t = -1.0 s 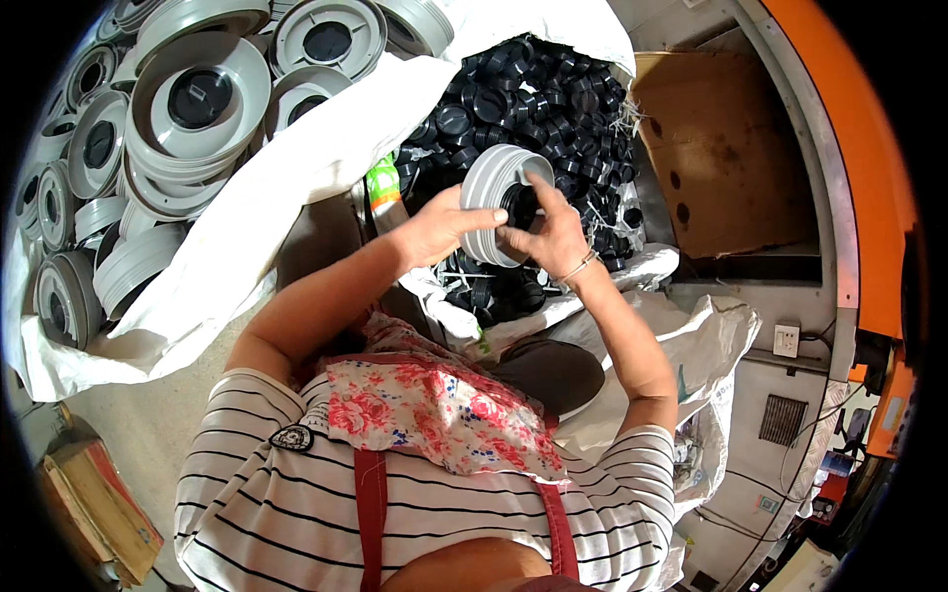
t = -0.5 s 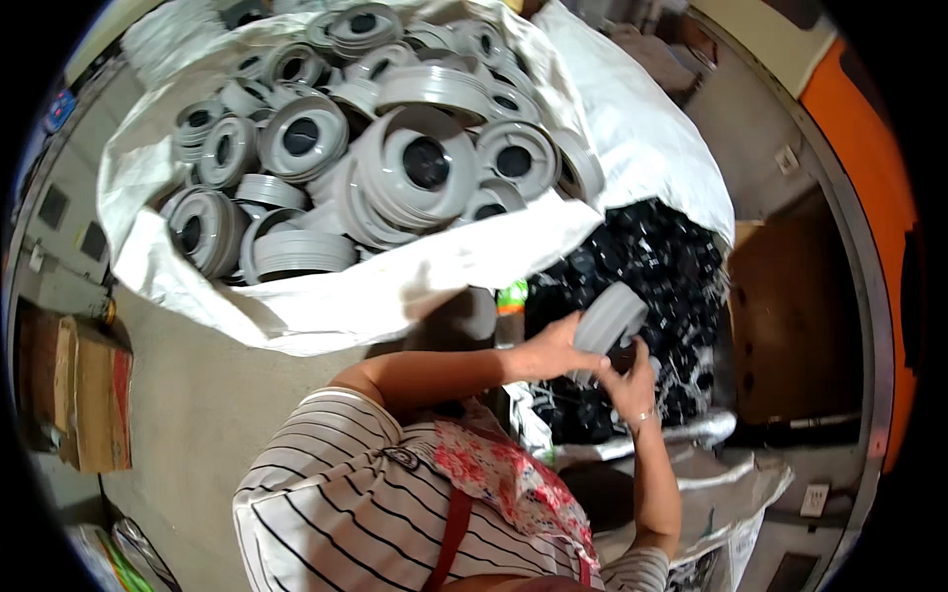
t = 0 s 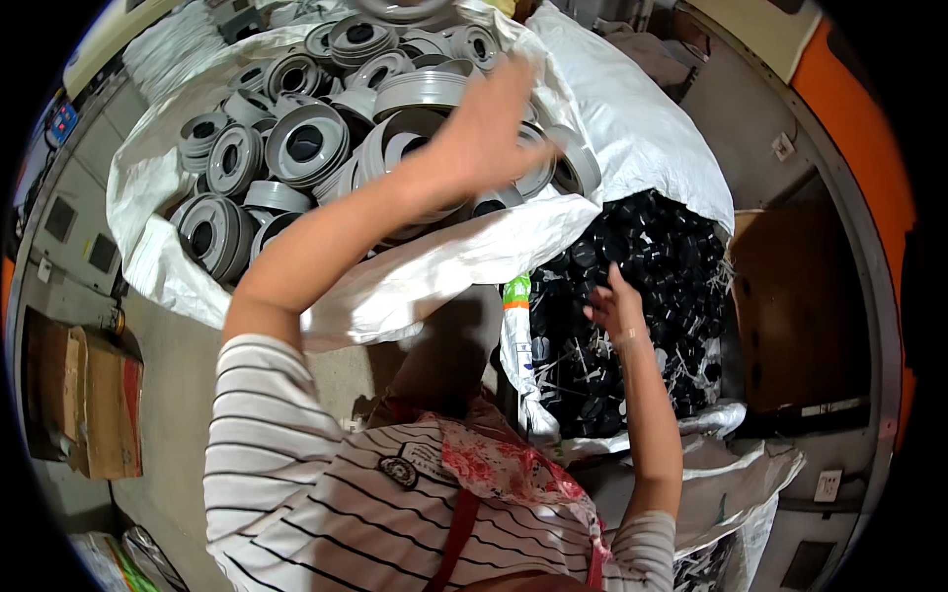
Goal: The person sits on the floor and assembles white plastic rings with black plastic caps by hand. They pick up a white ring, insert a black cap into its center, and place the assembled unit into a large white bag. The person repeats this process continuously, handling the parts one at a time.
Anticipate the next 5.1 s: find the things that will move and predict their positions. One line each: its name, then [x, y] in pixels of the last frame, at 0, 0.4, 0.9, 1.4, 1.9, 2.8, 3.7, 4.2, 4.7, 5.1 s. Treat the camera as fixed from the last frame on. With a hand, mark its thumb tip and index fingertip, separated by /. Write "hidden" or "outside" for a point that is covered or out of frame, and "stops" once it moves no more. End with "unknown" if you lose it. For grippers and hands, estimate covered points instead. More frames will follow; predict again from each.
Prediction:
large white woven bag: [355, 192] [330, 179] [295, 184] [461, 168] stops
grey-white plastic ring with black cap: [407, 148] [402, 108] [358, 112] [348, 195] [348, 195] hidden hidden hidden hidden hidden
grey-white plastic ring with black cap: hidden hidden [250, 77] [230, 127] [237, 93] hidden hidden hidden hidden hidden
left hand: [551, 151]/[524, 75] [468, 197]/[470, 162] [291, 116]/[300, 94] [288, 168]/[309, 124] [289, 127]/[299, 109] [552, 359]/[590, 344] [546, 375]/[567, 359] [543, 382]/[564, 364] [541, 394]/[570, 377] [540, 391]/[566, 376]
right hand: [613, 265]/[604, 276] [569, 205]/[569, 209] [547, 138]/[547, 141] [617, 312]/[618, 331] [612, 409]/[612, 411] [552, 402]/[560, 392] [568, 403]/[567, 394] [513, 414]/[521, 400] [520, 420]/[524, 408] [520, 420]/[523, 417]

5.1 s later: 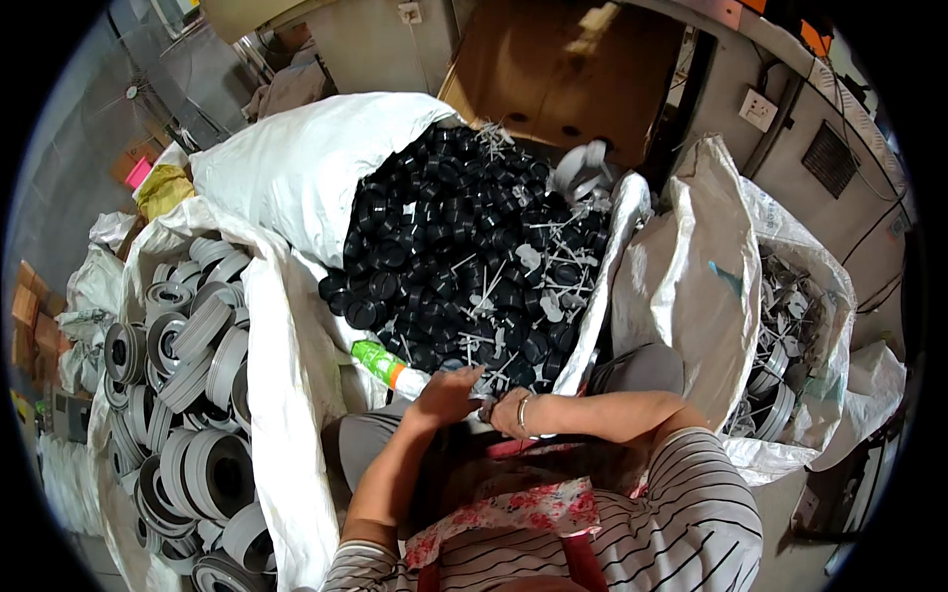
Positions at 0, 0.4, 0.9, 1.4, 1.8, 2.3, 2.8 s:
left hand: [480, 403]/[482, 370] [483, 403]/[481, 371] [482, 405]/[481, 371] [482, 406]/[481, 373] [482, 406]/[481, 373] [483, 407]/[484, 375] [485, 377]/[486, 350]
right hand: [507, 427]/[506, 422] [514, 430]/[502, 424] [507, 425]/[501, 423] [508, 427]/[506, 428] [510, 428]/[514, 429] [511, 427]/[503, 424] [565, 411]/[557, 399]

